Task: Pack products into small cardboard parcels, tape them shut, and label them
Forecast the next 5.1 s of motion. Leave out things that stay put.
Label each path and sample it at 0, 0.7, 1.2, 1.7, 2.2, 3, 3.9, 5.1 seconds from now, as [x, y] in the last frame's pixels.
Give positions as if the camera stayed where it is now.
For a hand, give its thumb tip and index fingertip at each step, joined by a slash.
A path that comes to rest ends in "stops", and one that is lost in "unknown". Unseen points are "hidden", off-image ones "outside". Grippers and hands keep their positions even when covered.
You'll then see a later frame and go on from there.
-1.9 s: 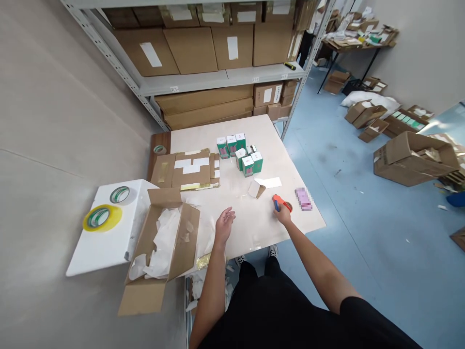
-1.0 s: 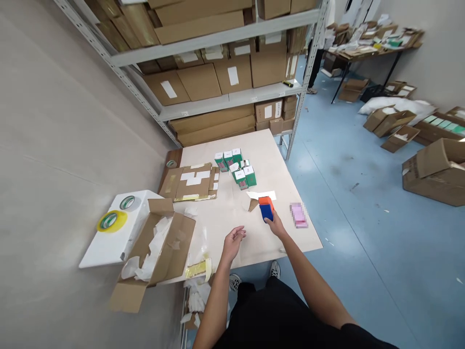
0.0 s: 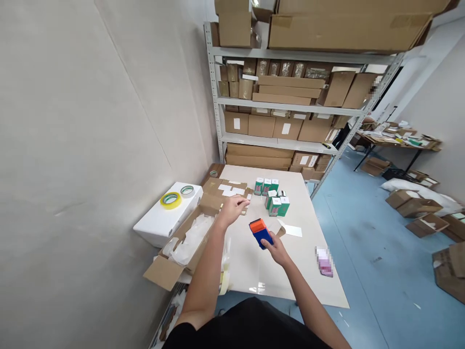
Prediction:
orange and blue tape dispenser: [260, 233] [209, 215] [169, 220] [163, 222] [163, 216] stops
small green and white product box: [275, 207] [275, 207] [275, 207] [275, 207] [275, 207] [275, 207] [270, 202] [256, 244]
left hand: [250, 199]/[252, 202] [152, 228]/[145, 218] [101, 257]/[91, 249] [58, 296]/[9, 278] unknown
right hand: [261, 237]/[261, 236] [206, 224]/[207, 218] [167, 228]/[166, 226] [169, 226]/[168, 219] [230, 220]/[230, 212] [278, 220]/[279, 212] [275, 213]/[274, 202] [263, 253]/[260, 240]

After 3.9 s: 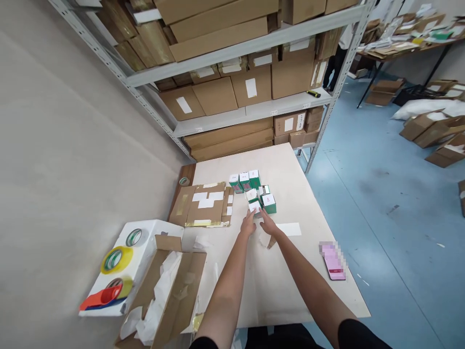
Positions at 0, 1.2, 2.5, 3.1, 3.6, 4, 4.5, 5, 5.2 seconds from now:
small green and white product box: [255, 208] [246, 274] [248, 280] stops
left hand: [257, 226]/[256, 209] [241, 295]/[239, 270] [241, 294]/[243, 271] [247, 287]/[244, 275] [237, 272]/[236, 265] [240, 283]/[244, 272] [247, 298]/[244, 270] [245, 294]/[247, 269] [244, 294]/[246, 269]
right hand: [262, 224]/[258, 208] [255, 290]/[250, 270] [255, 289]/[256, 270] [255, 292]/[253, 266] [255, 295]/[252, 268] [250, 283]/[253, 271] [256, 279]/[253, 271] [244, 285]/[249, 273] [241, 287]/[247, 270]

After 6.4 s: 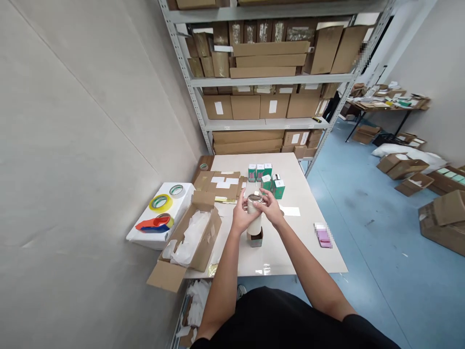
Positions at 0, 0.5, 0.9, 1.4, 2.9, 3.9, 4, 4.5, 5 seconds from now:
cream tumbler with metal rim: [254, 214] [252, 209] [253, 209] [252, 209] [252, 219] [257, 232] [257, 233] hidden hidden
left hand: [261, 209]/[243, 188] [259, 207]/[240, 184] [256, 203]/[237, 182] [254, 202]/[235, 183] [252, 218]/[248, 202] [260, 236]/[258, 230] [250, 228]/[250, 225] [258, 235]/[252, 225] [257, 241]/[257, 231]
right hand: [255, 204]/[259, 189] [252, 225]/[260, 196] [249, 227]/[258, 196] [251, 225]/[258, 197] [265, 231]/[265, 218] [265, 243]/[261, 231] [265, 243]/[262, 231] [264, 247]/[258, 232] [264, 240]/[265, 229]

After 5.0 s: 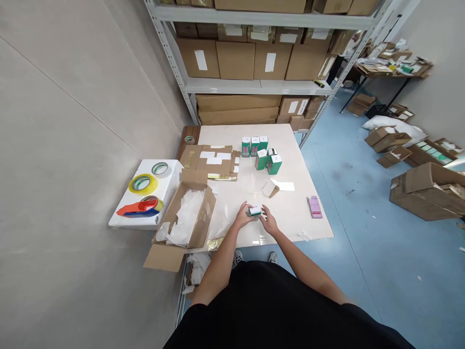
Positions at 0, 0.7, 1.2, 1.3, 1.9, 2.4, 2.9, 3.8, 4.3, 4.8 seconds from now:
orange and blue tape dispenser: [140, 207] [140, 207] [140, 207] [140, 207] [140, 207] [140, 207] [148, 204] [281, 208] [291, 217] [297, 217]
small green and white product box: [254, 211] [254, 211] [246, 204] [241, 197] [236, 198] stops
left hand: [254, 218]/[253, 209] [254, 216]/[254, 208] [245, 208]/[246, 198] [242, 203]/[242, 195] [221, 198]/[218, 186] [129, 222]/[107, 214] [100, 246]/[82, 242] [261, 190]/[256, 180] unknown
right hand: [260, 216]/[261, 206] [262, 220]/[258, 209] [253, 211]/[249, 199] [248, 207]/[243, 195] [238, 203]/[234, 194] [165, 215]/[161, 207] [160, 210]/[152, 210] [285, 215]/[281, 213] [297, 224]/[291, 218] [291, 210]/[289, 205]

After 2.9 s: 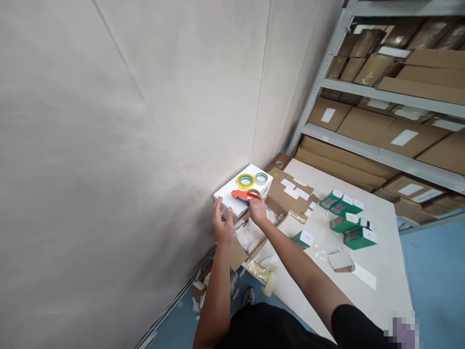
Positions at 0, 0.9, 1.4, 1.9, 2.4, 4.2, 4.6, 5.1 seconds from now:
orange and blue tape dispenser: [246, 196] [350, 294] [353, 315] [370, 326] hidden [360, 325] stops
flattened cardboard box with white labels: [291, 194] [291, 194] [291, 194] [291, 194] [291, 194] [317, 178] [346, 182] [406, 220]
strip of yellowish packing tape: hidden hidden hidden hidden hidden [294, 168] [317, 166] [359, 187]
left hand: [229, 208]/[221, 198] [400, 271]/[394, 255] unknown
right hand: [250, 205]/[245, 201] [354, 307]/[349, 300] [363, 335]/[354, 318] [367, 310]/[364, 299] [331, 226]/[332, 218] [344, 191]/[349, 195] [385, 208]/[391, 213] outside

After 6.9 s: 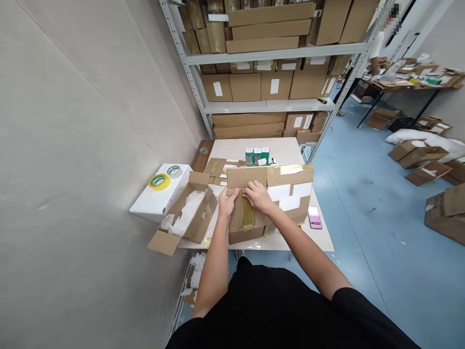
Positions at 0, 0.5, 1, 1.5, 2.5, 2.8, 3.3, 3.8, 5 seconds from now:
flattened cardboard box with white labels: [269, 199] [267, 202] [265, 202] [265, 202] [254, 194] [232, 176] [223, 149] [221, 147] [235, 174]
strip of yellowish packing tape: [248, 213] [245, 213] [245, 215] [246, 214] [237, 208] [236, 210] [257, 235] [223, 237] [220, 229]
left hand: [240, 188]/[237, 184] [239, 189]/[237, 185] [237, 188]/[234, 185] [241, 188]/[238, 184] [230, 184]/[228, 185] [206, 173]/[205, 174] [188, 153]/[188, 157] [189, 162]/[187, 161] [205, 180]/[201, 180]
right hand: [243, 194]/[243, 195] [245, 199]/[243, 197] [242, 194]/[244, 197] [243, 194]/[249, 193] [239, 195]/[243, 206] [248, 216]/[251, 228] [265, 245]/[269, 257] [230, 237]/[233, 239] [278, 187]/[287, 176]

